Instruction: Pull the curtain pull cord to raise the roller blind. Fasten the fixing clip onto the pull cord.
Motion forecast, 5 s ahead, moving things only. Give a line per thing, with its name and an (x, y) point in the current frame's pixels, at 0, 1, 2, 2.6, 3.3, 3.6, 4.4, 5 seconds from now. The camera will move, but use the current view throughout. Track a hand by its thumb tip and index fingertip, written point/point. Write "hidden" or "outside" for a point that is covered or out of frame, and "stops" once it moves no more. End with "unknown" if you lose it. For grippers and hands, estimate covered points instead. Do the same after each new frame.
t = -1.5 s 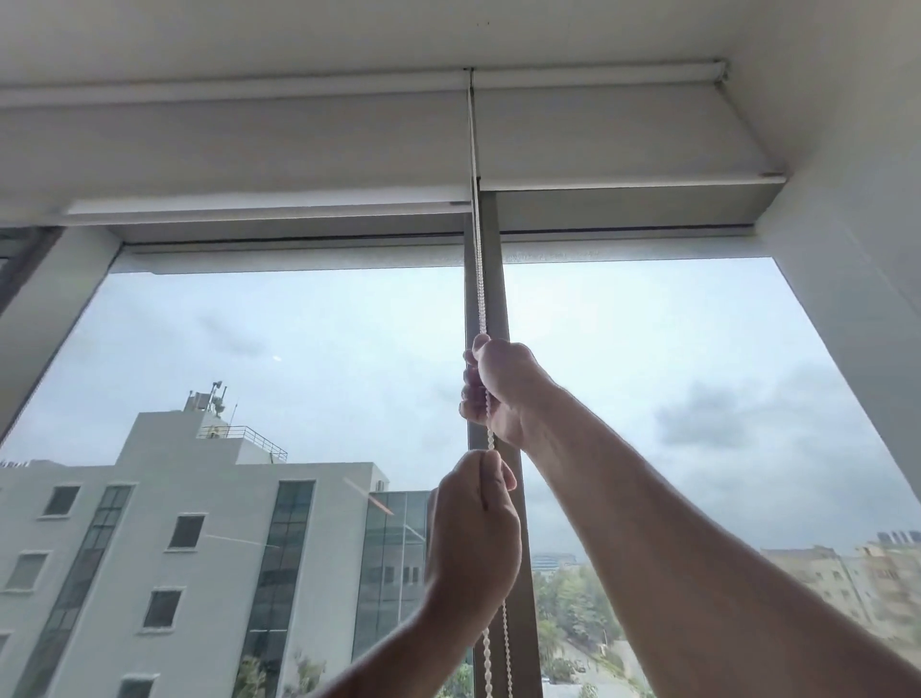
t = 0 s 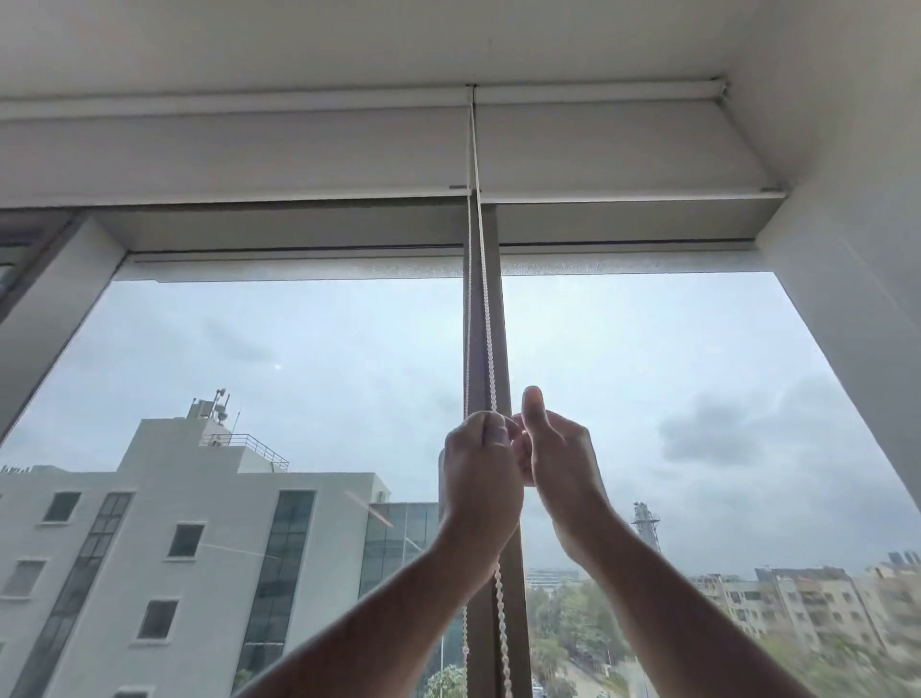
white beaded pull cord: (492, 396) (493, 621) outside outside outside outside outside outside
left hand: (492, 426)/(525, 444) outside/(530, 694) outside outside outside outside outside outside
right hand: (529, 387)/(500, 442) (474, 646)/(473, 643) outside outside outside outside outside outside

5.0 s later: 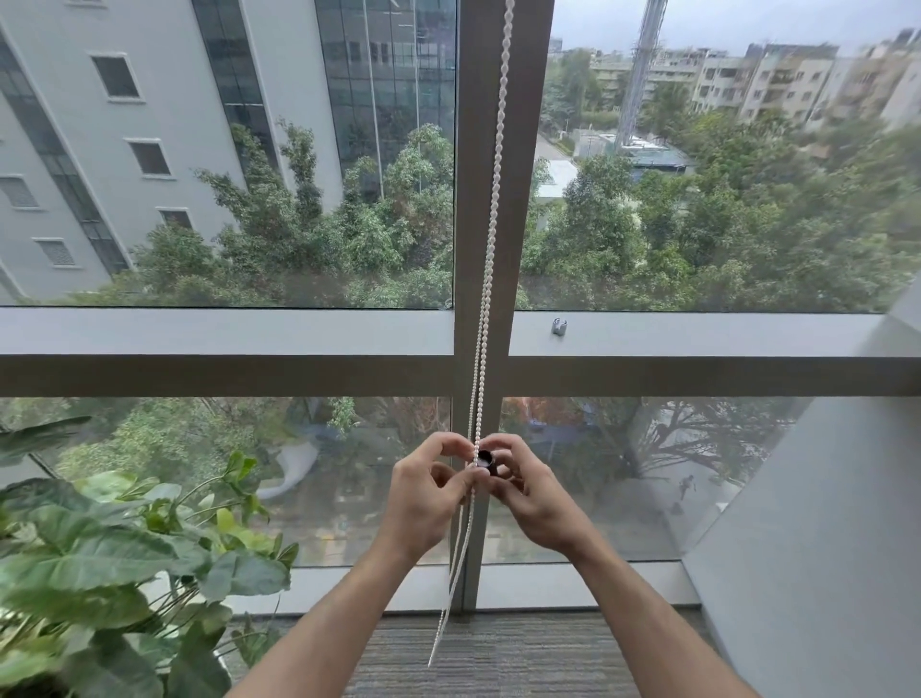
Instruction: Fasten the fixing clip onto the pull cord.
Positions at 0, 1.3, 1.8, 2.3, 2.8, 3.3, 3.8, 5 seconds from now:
white beaded pull cord: (482, 367) (488, 375) (489, 374) (492, 370) (482, 356) (470, 350) (459, 349) (456, 355)
black cylindrical cord weight: (486, 462) (488, 470) (487, 470) (485, 466) (480, 454) (467, 437) (458, 439) (458, 431)
small silver-grey fixing clip: (558, 328) (558, 328) (558, 328) (558, 328) (558, 328) (558, 328) (559, 325) (486, 408)
left hand: (480, 468)/(474, 448) (493, 472)/(486, 459) (498, 483)/(495, 439) (502, 489)/(499, 437) (487, 472)/(493, 428) (481, 461)/(480, 419) (470, 465)/(470, 424) (477, 452)/(470, 410)
right hand: (479, 475)/(474, 451) (487, 470)/(469, 452) (494, 470)/(473, 456) (489, 468)/(486, 442) (490, 457)/(483, 431) (542, 354)/(548, 355) (551, 331)/(555, 331) (477, 426)/(479, 397)

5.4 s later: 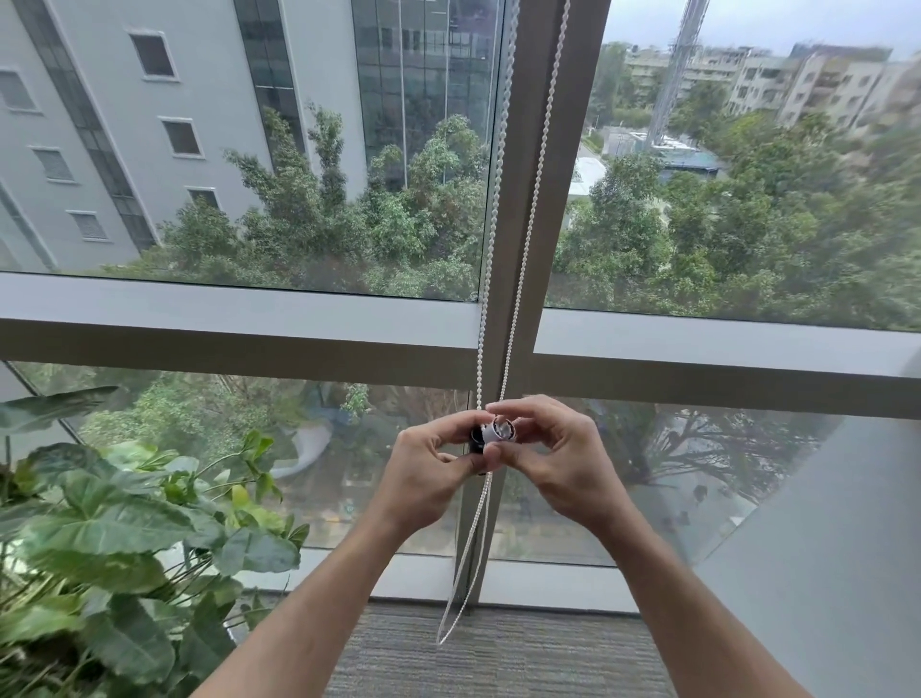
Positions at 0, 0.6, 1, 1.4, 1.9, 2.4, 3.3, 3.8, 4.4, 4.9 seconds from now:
white beaded pull cord: (481, 353) (476, 360) (473, 359) (480, 356) (478, 358) (498, 354) (500, 362) (484, 383) (462, 420) (481, 458)
black cylindrical cord weight: (476, 440) (474, 452) (473, 456) (472, 463) (475, 468) (478, 467) (481, 469) (486, 516) (489, 556) (490, 600)
small silver-grey fixing clip: (498, 430) (507, 437) (487, 440) (476, 447) (476, 450) (485, 451) (483, 455) (470, 510) (459, 557) (466, 595)
left hand: (497, 453)/(497, 416) (492, 471)/(488, 424) (495, 472)/(493, 423) (499, 473)/(499, 423) (501, 473)/(504, 438) (502, 479)/(493, 404) (498, 487)/(499, 442) (490, 482)/(492, 479) (459, 508)/(460, 508) (472, 543)/(478, 539)
right hand: (485, 448)/(486, 408) (505, 441)/(494, 409) (494, 447)/(478, 408) (487, 446)/(470, 428) (492, 445)/(476, 433) (487, 457)/(493, 425) (491, 455)/(462, 454) (479, 490)/(465, 488) (468, 568)/(471, 559) (472, 617)/(474, 598)

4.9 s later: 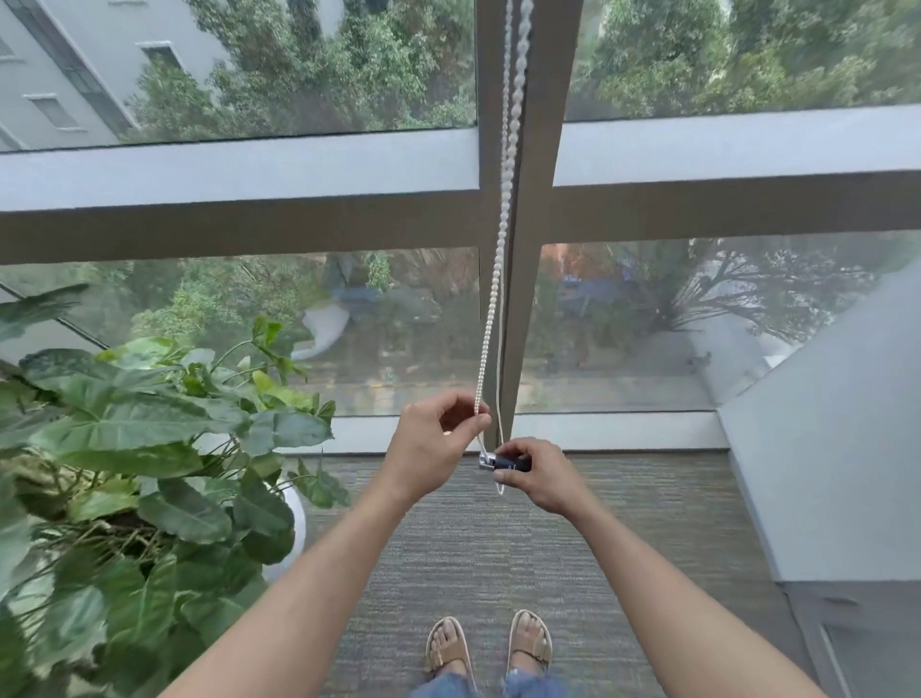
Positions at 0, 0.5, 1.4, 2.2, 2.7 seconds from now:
white beaded pull cord: (489, 324) (492, 353) (481, 417) (483, 425) (463, 324)
black cylindrical cord weight: (512, 463) (520, 491) (512, 518) (502, 490) (508, 484)
small silver-grey fixing clip: (486, 462) (506, 484) (505, 511) (500, 488) (506, 478)
left hand: (485, 417)/(491, 414) (512, 440)/(516, 438) (510, 463)/(510, 458) (508, 465)/(512, 459) (495, 382)/(498, 377)
right hand: (494, 479)/(497, 462) (507, 500)/(512, 485) (501, 524)/(506, 515) (490, 498)/(489, 484) (486, 422)/(483, 415)

